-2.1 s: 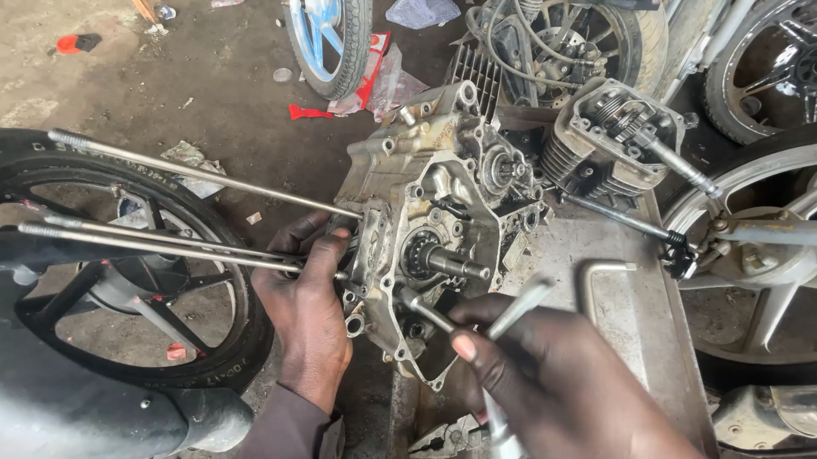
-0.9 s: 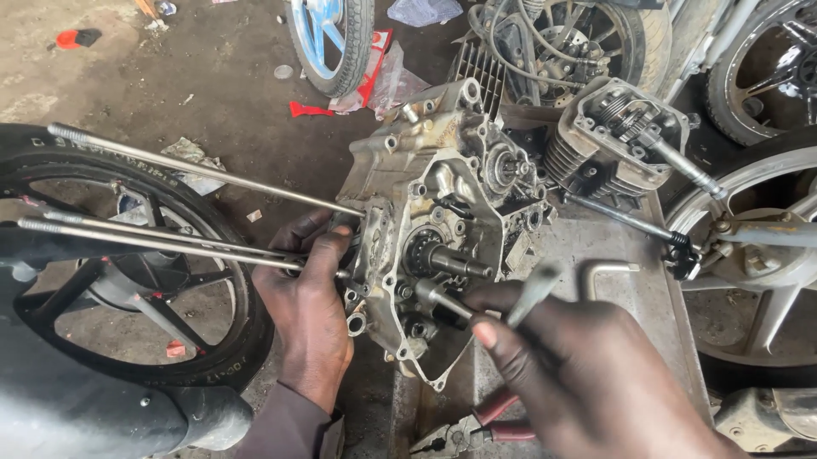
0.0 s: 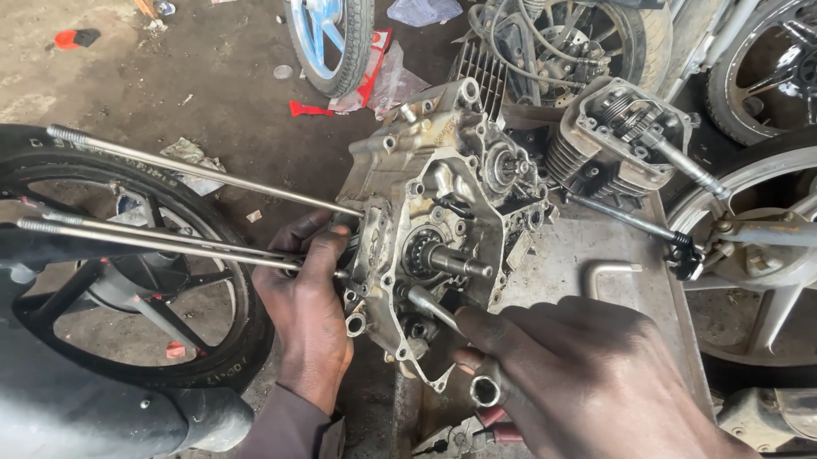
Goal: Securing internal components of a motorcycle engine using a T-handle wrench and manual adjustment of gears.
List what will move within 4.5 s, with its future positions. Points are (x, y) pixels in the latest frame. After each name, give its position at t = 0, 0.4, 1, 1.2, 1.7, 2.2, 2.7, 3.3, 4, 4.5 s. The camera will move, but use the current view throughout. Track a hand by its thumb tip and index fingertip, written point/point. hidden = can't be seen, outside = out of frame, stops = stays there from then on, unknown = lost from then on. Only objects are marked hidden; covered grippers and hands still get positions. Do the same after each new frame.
three-way socket wrench: (475, 339) (471, 346) (482, 341) (480, 338) (483, 334) (496, 337) (502, 323) (496, 335) (512, 334) (494, 339)
right hand: (481, 365)/(458, 327) (483, 350)/(450, 320) (502, 358)/(440, 332) (518, 371)/(468, 305) (482, 327)/(461, 305) (474, 351)/(455, 310) (496, 318)/(493, 308) (505, 360)/(470, 307) (484, 330)/(509, 395) (477, 350)/(473, 308)

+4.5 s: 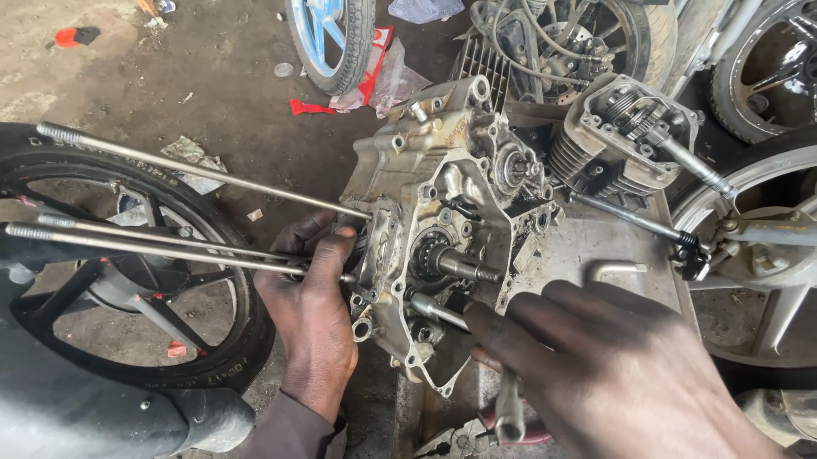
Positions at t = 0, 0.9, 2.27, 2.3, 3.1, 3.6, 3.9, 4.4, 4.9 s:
three-way socket wrench: (500, 342) (503, 331) (489, 350) (490, 349) (489, 341) (513, 328) (489, 341) (490, 342) (511, 328)
right hand: (484, 352)/(479, 310) (491, 351)/(473, 302) (465, 413)/(465, 323) (467, 410)/(466, 321) (480, 337)/(474, 315) (498, 328)/(478, 319) (498, 352)/(465, 311) (507, 343)/(466, 309) (497, 318)/(464, 320)

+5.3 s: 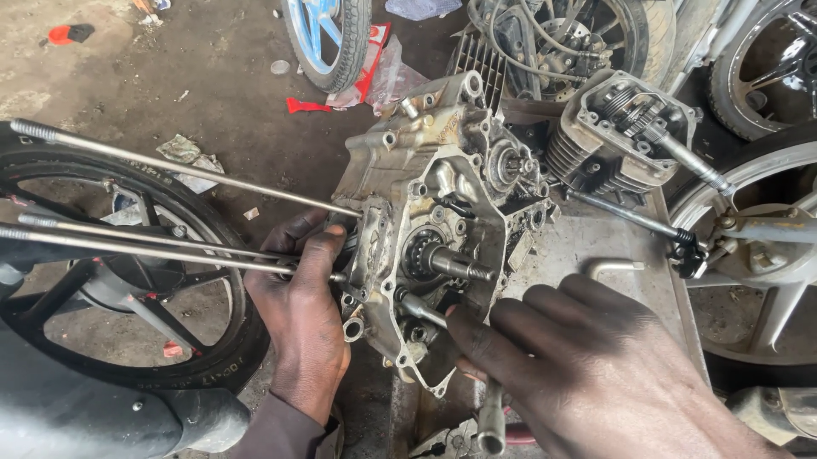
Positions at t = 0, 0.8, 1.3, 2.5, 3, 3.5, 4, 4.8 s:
three-way socket wrench: (483, 344) (491, 334) (478, 349) (468, 344) (477, 328) (476, 341) (486, 324) (472, 337)
right hand: (467, 377)/(460, 323) (474, 336)/(460, 328) (461, 366)/(450, 323) (501, 370)/(459, 312) (480, 333)/(461, 303) (497, 354)/(467, 326) (471, 312)/(466, 304) (454, 356)/(440, 321)

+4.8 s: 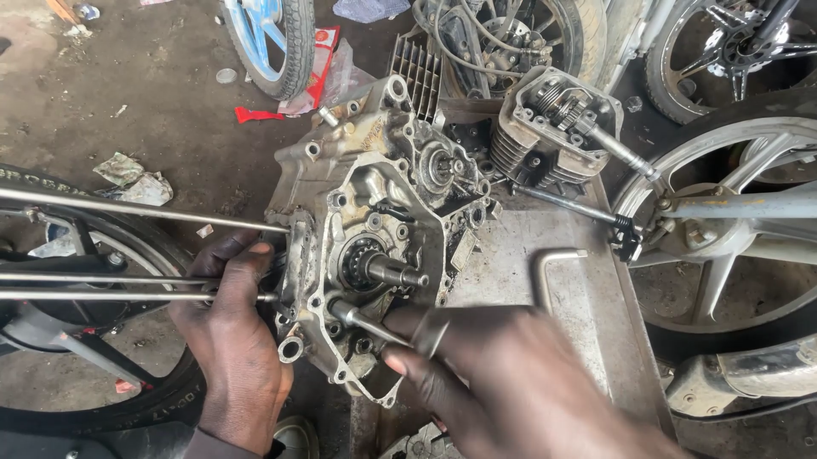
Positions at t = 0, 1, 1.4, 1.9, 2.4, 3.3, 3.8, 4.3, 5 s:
three-way socket wrench: (414, 344) (402, 350) (425, 330) (416, 346) (421, 330) (423, 343) (420, 329) (404, 319) (382, 312)
left hand: (256, 254)/(255, 234) (271, 246)/(254, 230) (274, 247)/(254, 229) (271, 247)/(254, 230) (272, 246)/(255, 230) (272, 244)/(258, 228) (264, 249)/(256, 231) stops
right hand: (395, 366)/(382, 331) (466, 360)/(379, 337) (410, 338)/(395, 327) (430, 357)/(384, 329) (404, 347)/(411, 348) (391, 337)/(387, 357) (406, 345)/(409, 361) (414, 344)/(399, 330) (407, 337)/(429, 330)

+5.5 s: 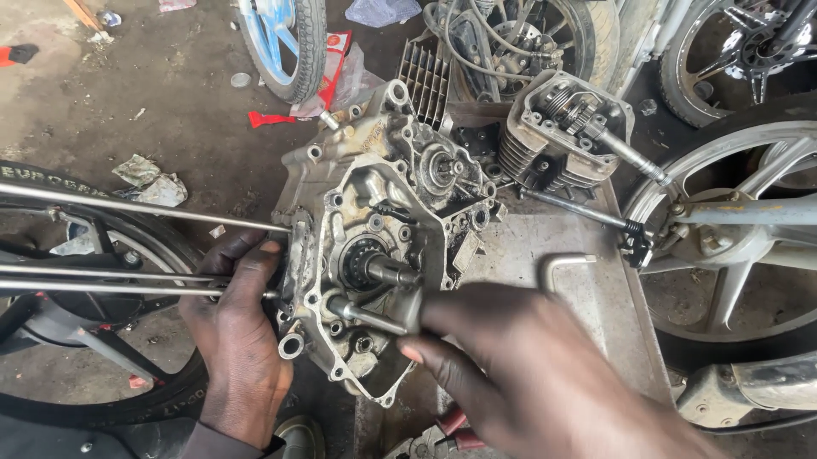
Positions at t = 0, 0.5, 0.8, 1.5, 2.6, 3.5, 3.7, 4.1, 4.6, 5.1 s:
three-way socket wrench: (401, 328) (403, 328) (412, 338) (428, 330) (414, 339) (408, 349) (413, 345) (415, 343) (430, 332) (404, 338)
right hand: (409, 354)/(411, 339) (426, 353)/(434, 356) (401, 411)/(416, 333) (417, 345)/(400, 320) (460, 350)/(394, 318) (423, 341)/(402, 324) (425, 355)/(401, 324) (441, 375)/(412, 319) (407, 313)/(420, 390) (406, 369)/(393, 323)

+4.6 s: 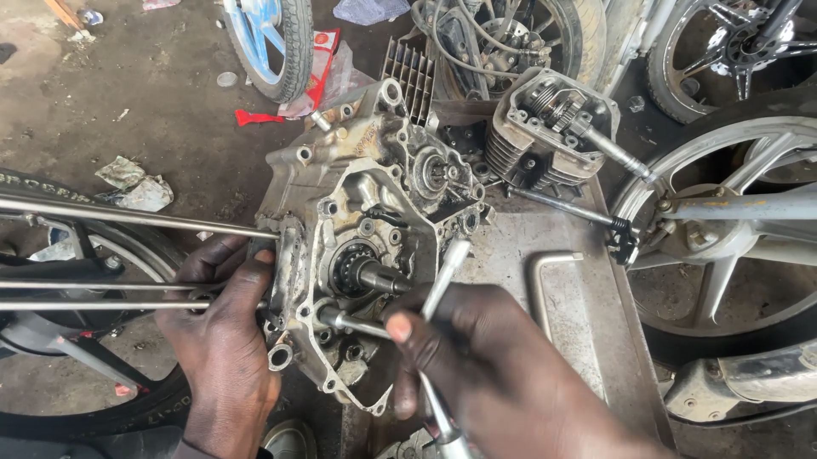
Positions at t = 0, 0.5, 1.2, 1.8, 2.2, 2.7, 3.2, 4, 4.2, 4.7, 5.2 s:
three-way socket wrench: (414, 335) (388, 342) (400, 347) (386, 342) (406, 347) (412, 343) (379, 356) (416, 346) (403, 352) stops
right hand: (390, 316)/(404, 395) (390, 373)/(376, 327) (457, 338)/(377, 331) (443, 376)/(393, 325) (439, 424)/(403, 347) (387, 333)/(390, 372) (410, 394)/(385, 354) (394, 331)/(408, 384) (391, 372)/(391, 344) (391, 364)/(394, 351) (390, 375)/(375, 338)

